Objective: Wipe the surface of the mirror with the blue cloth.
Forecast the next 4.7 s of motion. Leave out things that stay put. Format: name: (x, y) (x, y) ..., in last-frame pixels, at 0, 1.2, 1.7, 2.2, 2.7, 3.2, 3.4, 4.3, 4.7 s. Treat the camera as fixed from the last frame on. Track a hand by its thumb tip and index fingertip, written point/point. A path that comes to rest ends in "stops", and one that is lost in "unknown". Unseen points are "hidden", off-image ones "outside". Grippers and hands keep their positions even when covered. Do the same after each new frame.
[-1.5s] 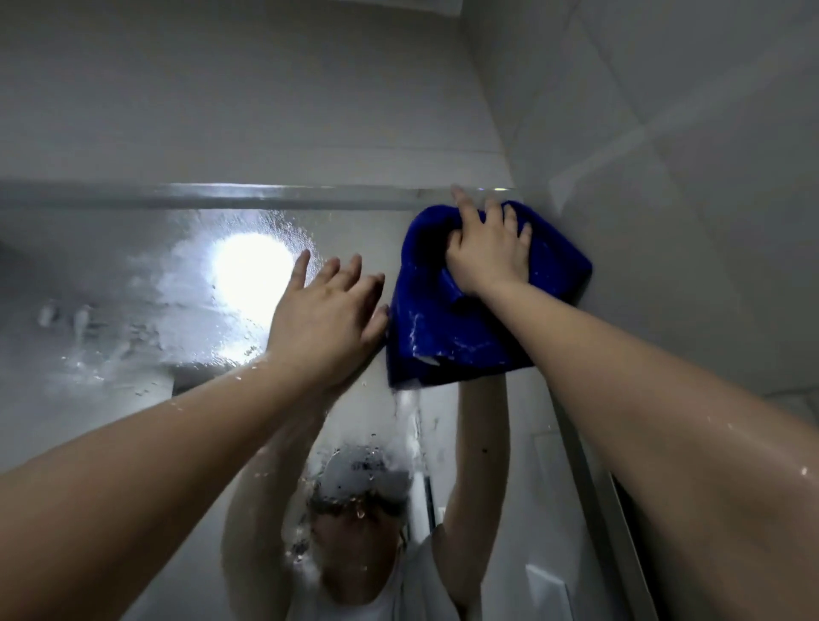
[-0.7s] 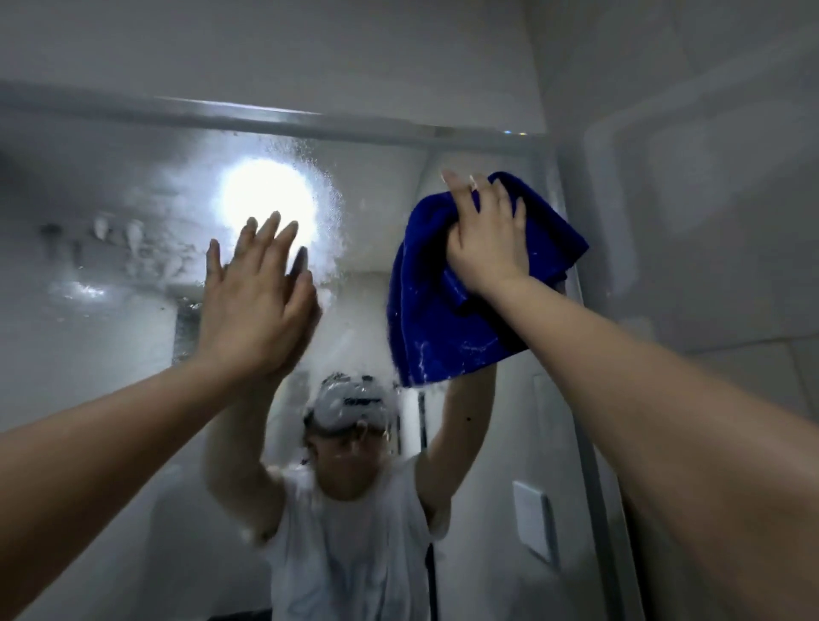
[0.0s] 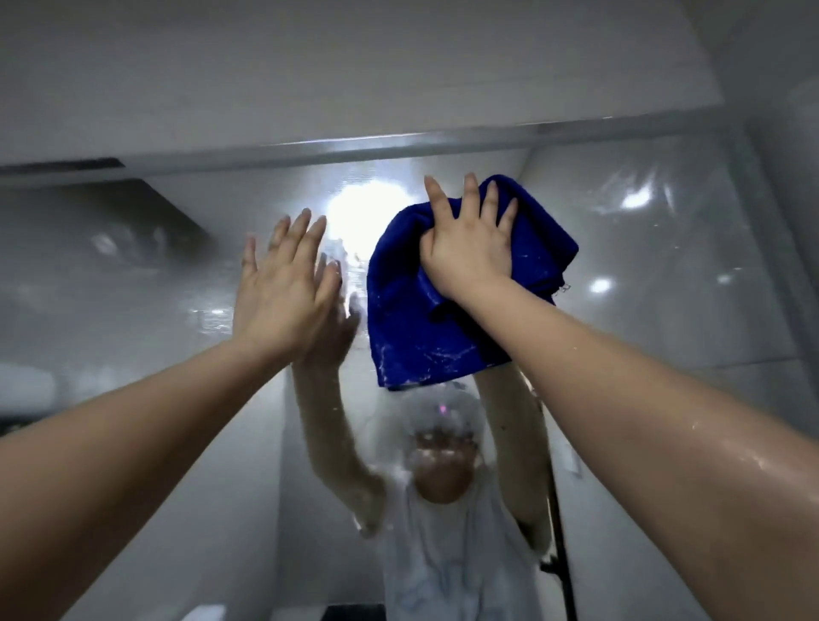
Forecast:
blue cloth: (458, 284) (53, 321) outside outside outside (15, 428) (8, 504) (107, 418) (96, 593)
left hand: (334, 254)/(319, 211) outside outside outside outside outside outside outside outside
right hand: (431, 223)/(434, 172) outside/(9, 218) outside outside outside outside outside (89, 368)/(81, 311) (84, 535)/(92, 459)

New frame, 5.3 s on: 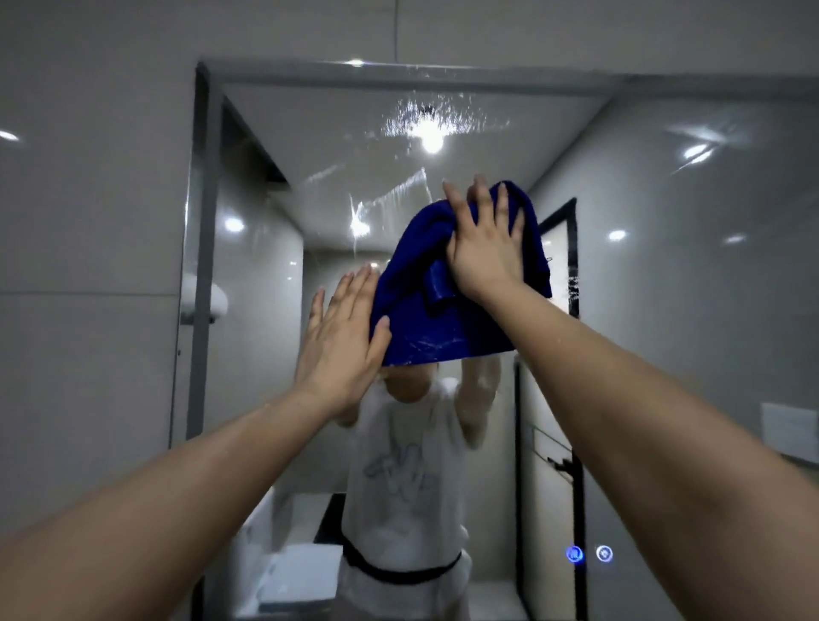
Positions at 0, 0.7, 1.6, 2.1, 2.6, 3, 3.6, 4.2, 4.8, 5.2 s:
blue cloth: (461, 279) (489, 460) (526, 268) (532, 386) (559, 533) (536, 407) (556, 278) (581, 452) (589, 360) (616, 261)
left hand: (385, 310)/(374, 262) (430, 480)/(411, 411) (467, 307)/(441, 249) (467, 376)/(438, 327) (486, 460)/(452, 396) (486, 396)/(458, 341) (502, 334)/(482, 281) (508, 471)/(498, 396) (511, 406)/(509, 344) (550, 313)/(552, 263)
right hand: (451, 229)/(450, 181) (470, 418)/(456, 368) (516, 221)/(510, 178) (517, 349)/(502, 301) (517, 503)/(487, 462) (514, 364)/(492, 322) (556, 242)/(547, 195) (566, 418)/(545, 370) (582, 314)/(574, 266) (617, 215)/(646, 167)

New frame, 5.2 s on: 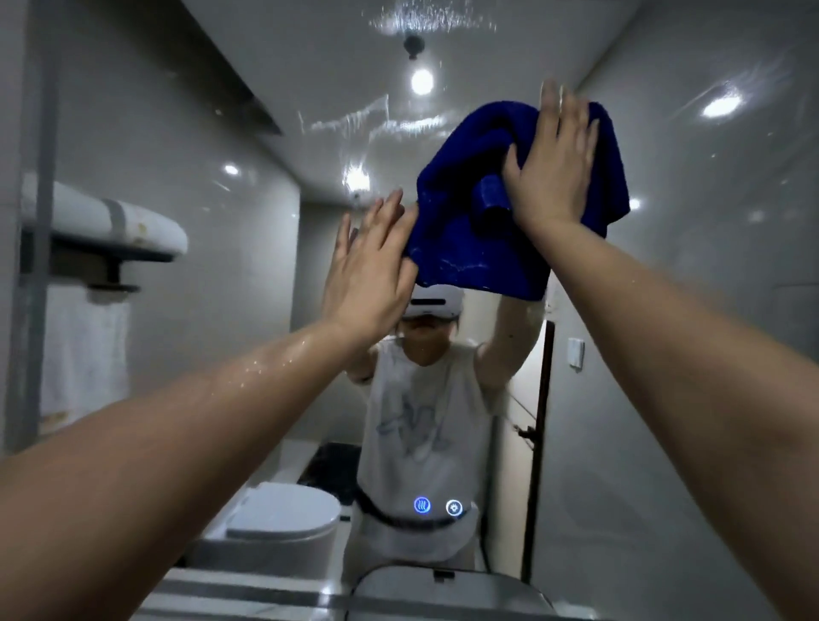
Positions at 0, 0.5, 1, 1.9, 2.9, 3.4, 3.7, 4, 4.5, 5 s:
blue cloth: (514, 198) (531, 344) (544, 454) (613, 213) (647, 486) (741, 238) (784, 182) outside outside outside
left hand: (409, 247)/(415, 189) (434, 366)/(434, 304) (460, 415)/(460, 351) (514, 275)/(514, 232) (578, 368)/(563, 316) (669, 244)/(666, 198) (760, 178)/outside (778, 158)/(807, 113) (782, 150)/(818, 93) (767, 131)/(773, 79)
right hand: (513, 141)/(551, 81) (520, 301)/(528, 239) (532, 406)/(536, 348) (619, 152)/(643, 94) (600, 456)/(556, 422) (770, 177)/(785, 124) outside outside (755, 163)/outside (785, 109)/outside

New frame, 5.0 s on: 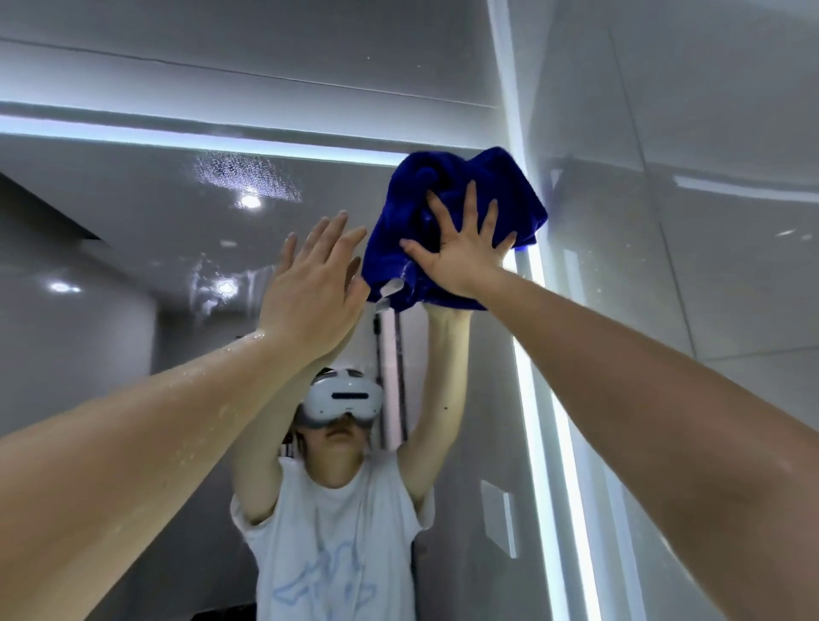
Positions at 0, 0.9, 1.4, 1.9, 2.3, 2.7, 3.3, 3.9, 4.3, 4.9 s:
blue cloth: (450, 227) (172, 183) outside outside outside outside outside outside outside outside
left hand: (360, 264)/(359, 219) outside outside outside outside outside outside outside outside outside
right hand: (401, 240)/(427, 189) (85, 202)/(120, 137) outside outside outside outside outside outside outside outside

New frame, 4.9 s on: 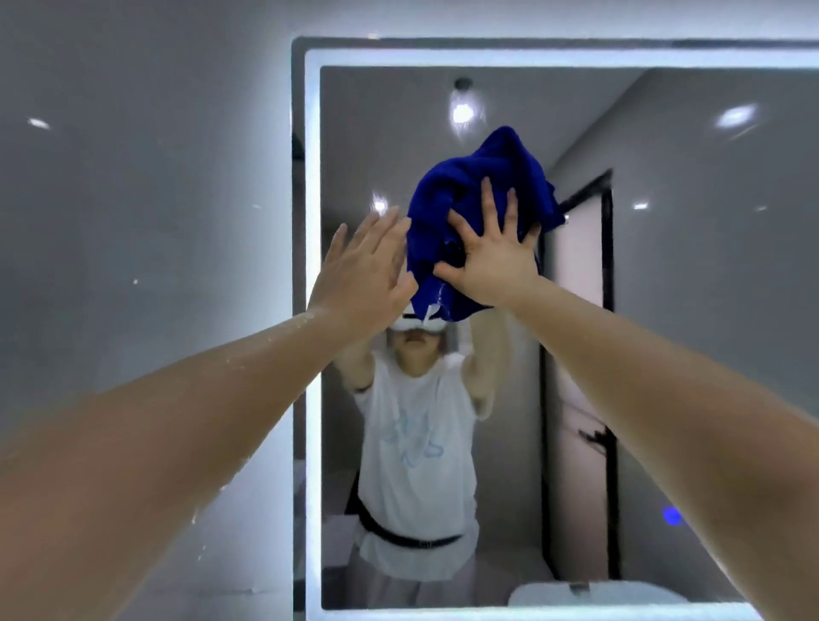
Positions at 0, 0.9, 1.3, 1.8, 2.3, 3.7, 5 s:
blue cloth: (481, 224) (547, 220) (571, 330) (606, 198) (639, 152) (747, 191) (771, 575)
left hand: (409, 260)/(406, 213) (463, 284)/(462, 230) (546, 295)/(539, 234) (548, 263)/(540, 215) (569, 270)/(563, 224) (700, 253)/(684, 206) outside/(706, 601)
right hand: (431, 262)/(445, 203) (500, 251)/(519, 193) (521, 364)/(542, 309) (553, 229)/(577, 164) (588, 181)/(612, 121) (695, 215)/(723, 155) outside/(767, 618)

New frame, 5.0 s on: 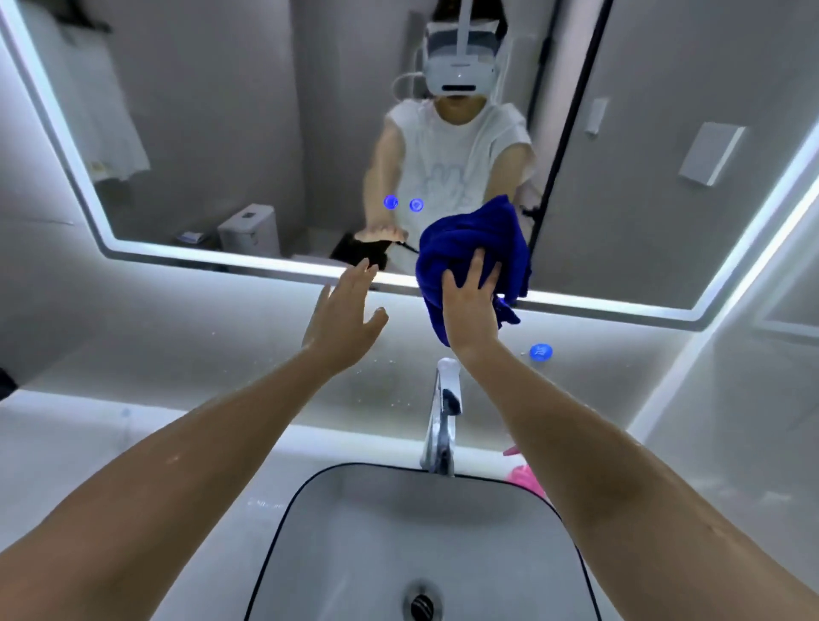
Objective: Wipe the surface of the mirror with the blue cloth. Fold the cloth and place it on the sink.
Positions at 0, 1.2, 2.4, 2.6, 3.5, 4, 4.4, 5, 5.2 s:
blue cloth: (471, 266) (1, 615) (8, 512) (32, 533) outside outside outside outside outside
left hand: (380, 304)/(371, 259) outside/(17, 530) outside outside/(7, 538) outside (10, 610)/(22, 597) outside/(32, 591) outside outside
right hand: (461, 312)/(453, 293) (43, 578)/(23, 543) (3, 395)/outside outside outside (143, 568)/(165, 551) (142, 592)/(166, 546) outside outside

